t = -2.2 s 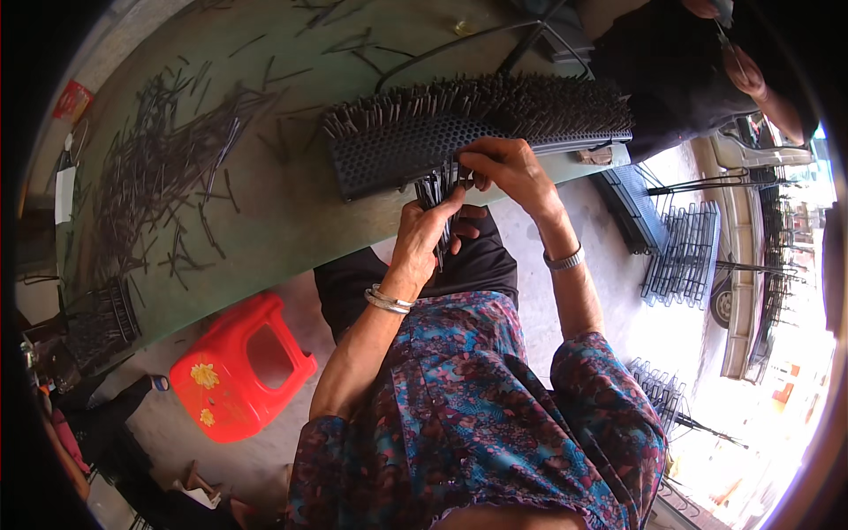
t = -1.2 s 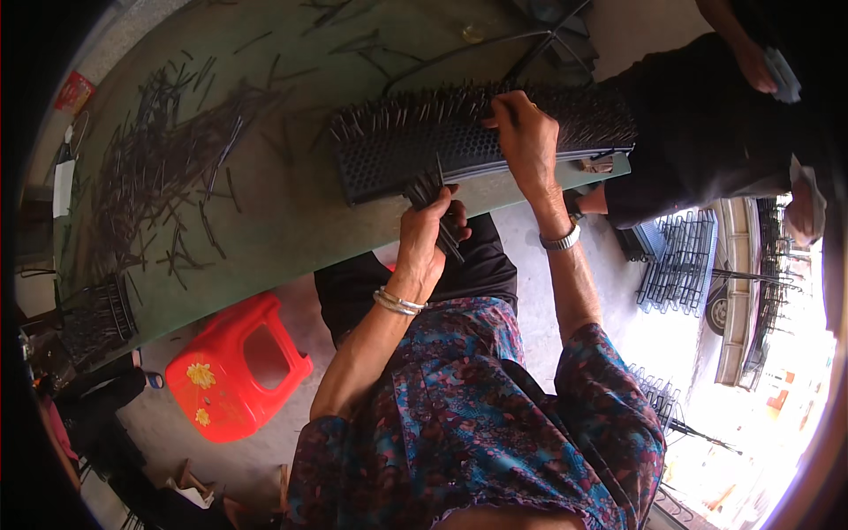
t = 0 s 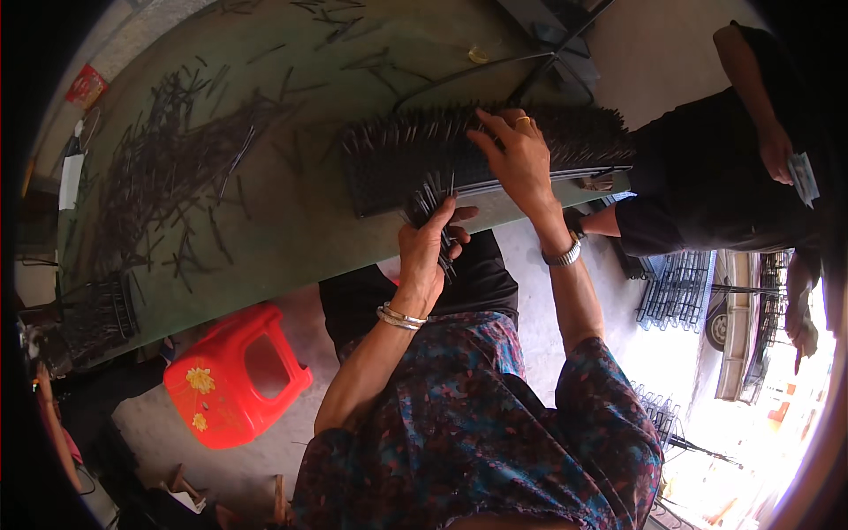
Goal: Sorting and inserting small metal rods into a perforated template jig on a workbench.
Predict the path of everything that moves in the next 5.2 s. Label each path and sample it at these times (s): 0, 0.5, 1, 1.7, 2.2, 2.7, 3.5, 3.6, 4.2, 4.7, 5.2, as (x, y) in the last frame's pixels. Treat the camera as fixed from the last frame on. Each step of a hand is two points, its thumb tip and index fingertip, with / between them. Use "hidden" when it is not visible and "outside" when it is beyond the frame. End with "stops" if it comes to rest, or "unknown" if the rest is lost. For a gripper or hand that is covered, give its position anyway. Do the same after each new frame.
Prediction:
bundle of thin dark metal rods: (433, 212) (436, 217) (434, 215) (430, 213) (441, 213) (439, 216) (435, 218) (434, 216) (429, 213) (445, 214) (455, 217)
left hand: (451, 197)/(455, 202) (457, 203)/(463, 208) (446, 198)/(457, 203) (448, 199)/(460, 201) (462, 203)/(468, 208) (462, 208)/(468, 212) (444, 199)/(458, 199) (445, 199)/(458, 199) (444, 193)/(456, 198) (466, 203)/(476, 204) (482, 213)/(489, 211)
right hand: (474, 137)/(478, 124) (464, 174)/(460, 174) (506, 126)/(508, 125) (475, 127)/(480, 116) (466, 174)/(461, 173) (467, 176)/(461, 171) (490, 127)/(496, 125) (488, 129)/(492, 125) (462, 133)/(462, 123) (471, 179)/(466, 177) (489, 178)/(486, 183)

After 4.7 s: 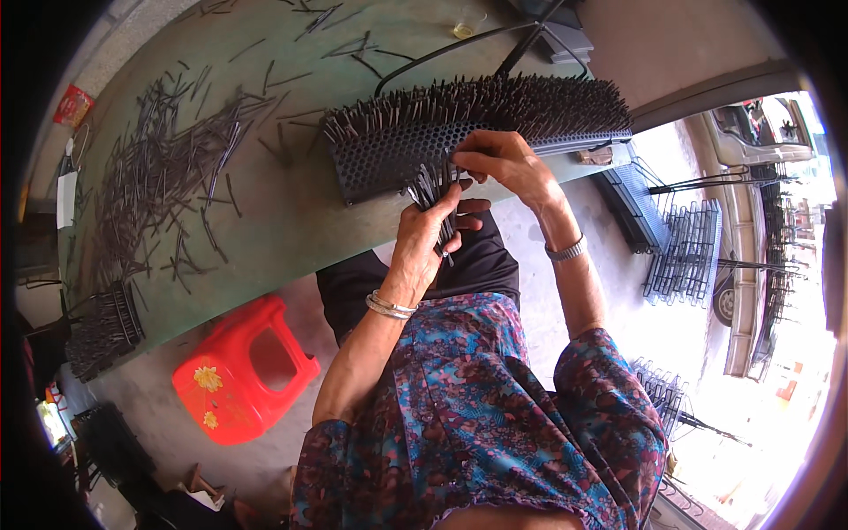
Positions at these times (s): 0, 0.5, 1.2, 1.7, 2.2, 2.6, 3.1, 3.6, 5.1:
few thin dark metal rods: hidden hidden (481, 185) (528, 149) hidden hidden hidden hidden hidden
left hand: (455, 183)/(468, 183) (473, 193)/(481, 190) (458, 179)/(469, 188) (444, 185)/(456, 188) (438, 190)/(450, 192) (446, 186)/(457, 192) (450, 185)/(461, 189) (465, 187)/(472, 191) (461, 187)/(474, 197)
right hand: (460, 158)/(456, 157) (479, 156)/(476, 161) (502, 155)/(493, 157) (544, 117)/(540, 112) (510, 105)/(509, 99) (494, 105)/(493, 99) (502, 108)/(501, 97) (473, 166)/(470, 165) (526, 105)/(525, 104)

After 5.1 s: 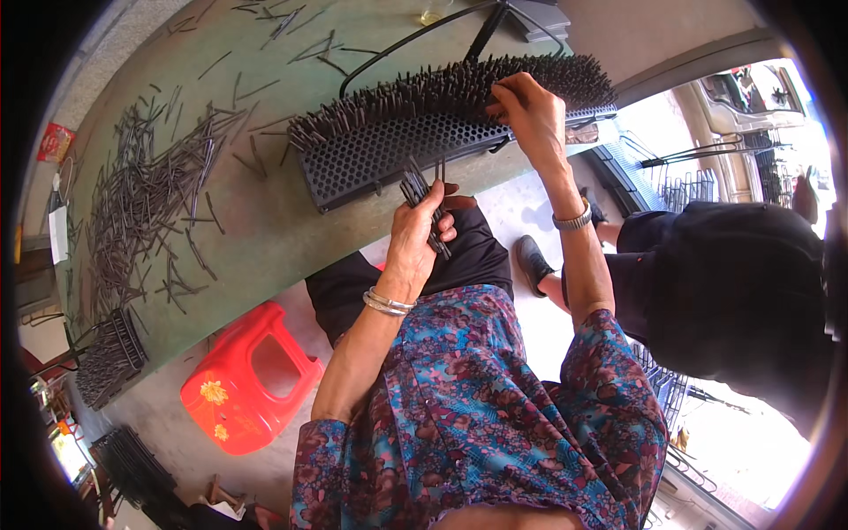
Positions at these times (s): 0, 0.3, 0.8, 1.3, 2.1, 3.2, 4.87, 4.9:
bundle of thin dark metal rods: (424, 201) (423, 202) (428, 203) (424, 202) (418, 198) (417, 192) (420, 171) (429, 170)
left hand: (438, 180)/(453, 189) (438, 181)/(453, 191) (445, 182)/(461, 188) (450, 185)/(461, 190) (425, 176)/(437, 176) (427, 168)/(443, 173) (412, 145)/(434, 144) (425, 148)/(448, 148)
right hand: (498, 89)/(498, 88) (481, 101)/(484, 95) (479, 97)/(483, 93) (463, 155)/(462, 145) (518, 112)/(519, 108) (494, 107)/(492, 100) (504, 152)/(483, 119) (500, 152)/(477, 118)

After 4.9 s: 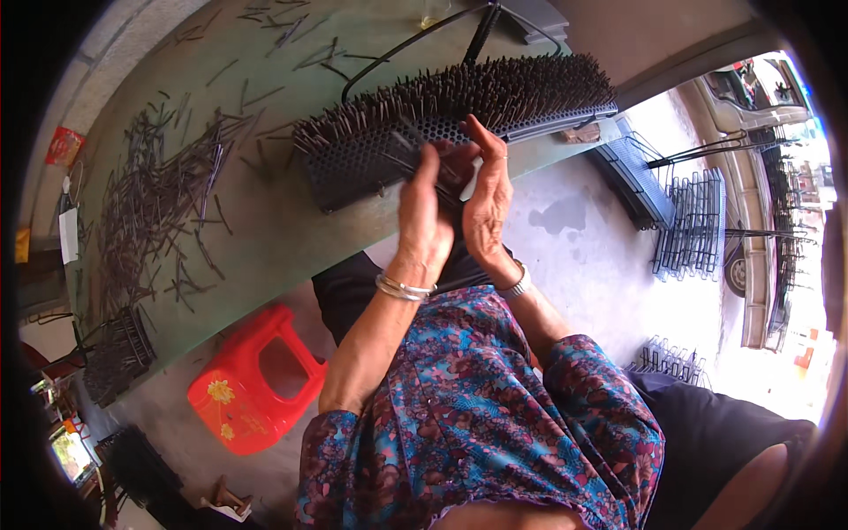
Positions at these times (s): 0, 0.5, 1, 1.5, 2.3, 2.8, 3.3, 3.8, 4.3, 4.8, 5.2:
bundle of thin dark metal rods: (429, 170) (426, 187) (425, 195) (425, 203) (416, 195) stops
left hand: (426, 149)/(448, 149) (447, 177)/(465, 183) (448, 191)/(457, 195) (451, 203)/(458, 200) (428, 175)/(448, 179) (424, 175)/(441, 180) (420, 175)/(440, 181) (419, 177)/(437, 181) (421, 179)/(437, 182) (424, 178)/(439, 182) (431, 178)/(446, 185)
right hand: (496, 149)/(474, 118) (451, 144)/(440, 137) (455, 165)/(448, 162) (454, 173)/(449, 172) (494, 97)/(496, 90) (498, 101)/(502, 94) (494, 105)/(498, 98) (493, 105)/(495, 98) (494, 102)/(494, 97) (475, 104)/(473, 95) (467, 131)/(468, 112)

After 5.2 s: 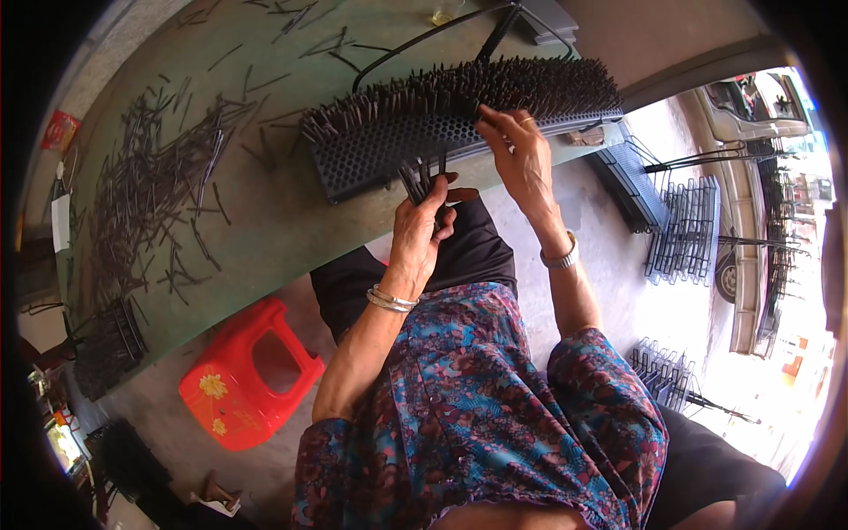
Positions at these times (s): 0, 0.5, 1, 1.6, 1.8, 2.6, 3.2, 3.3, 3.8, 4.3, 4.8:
few thin dark metal rods: hidden (467, 190) (512, 143) (511, 142) (512, 142) hidden hidden hidden hidden hidden hidden
right hand: (479, 130)/(480, 111) (490, 163)/(487, 162) (529, 117)/(531, 114) (525, 115)/(526, 114) (513, 117)/(512, 111) (469, 151)/(466, 135) (495, 125)/(496, 123) (504, 107)/(506, 104) (489, 93)/(492, 92) (473, 109)/(473, 93) (458, 160)/(453, 159)

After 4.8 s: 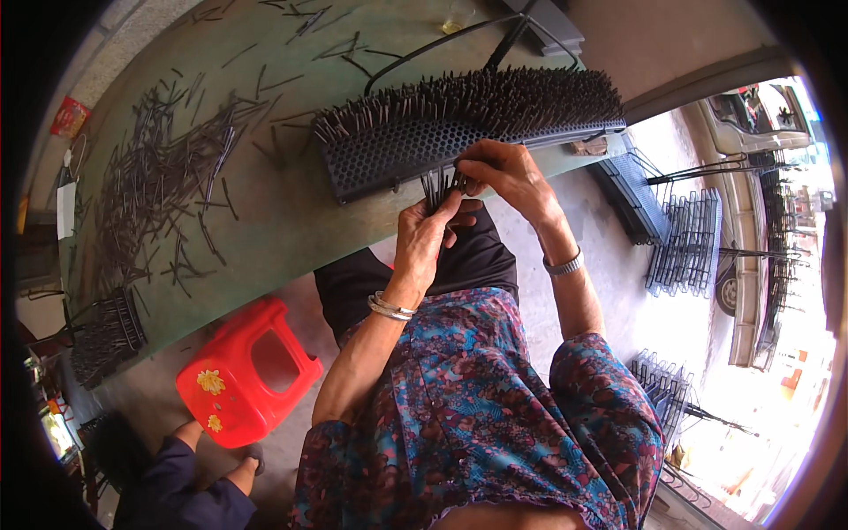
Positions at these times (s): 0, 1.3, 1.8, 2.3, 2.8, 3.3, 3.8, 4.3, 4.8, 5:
left hand: (457, 189)/(466, 194) (436, 180)/(451, 186) (438, 179)/(453, 184) (448, 184)/(466, 187) (457, 188)/(475, 196) (457, 192)/(476, 204) (438, 179)/(450, 197) (440, 182)/(456, 185) stops
right hand: (466, 165)/(461, 164) (505, 116)/(506, 113) (495, 112)/(496, 104) (486, 116)/(488, 109) (465, 173)/(461, 173) (471, 172)/(467, 176) (500, 102)/(500, 100) (486, 105)/(487, 100) (470, 105)/(469, 98) (477, 104)/(476, 96)

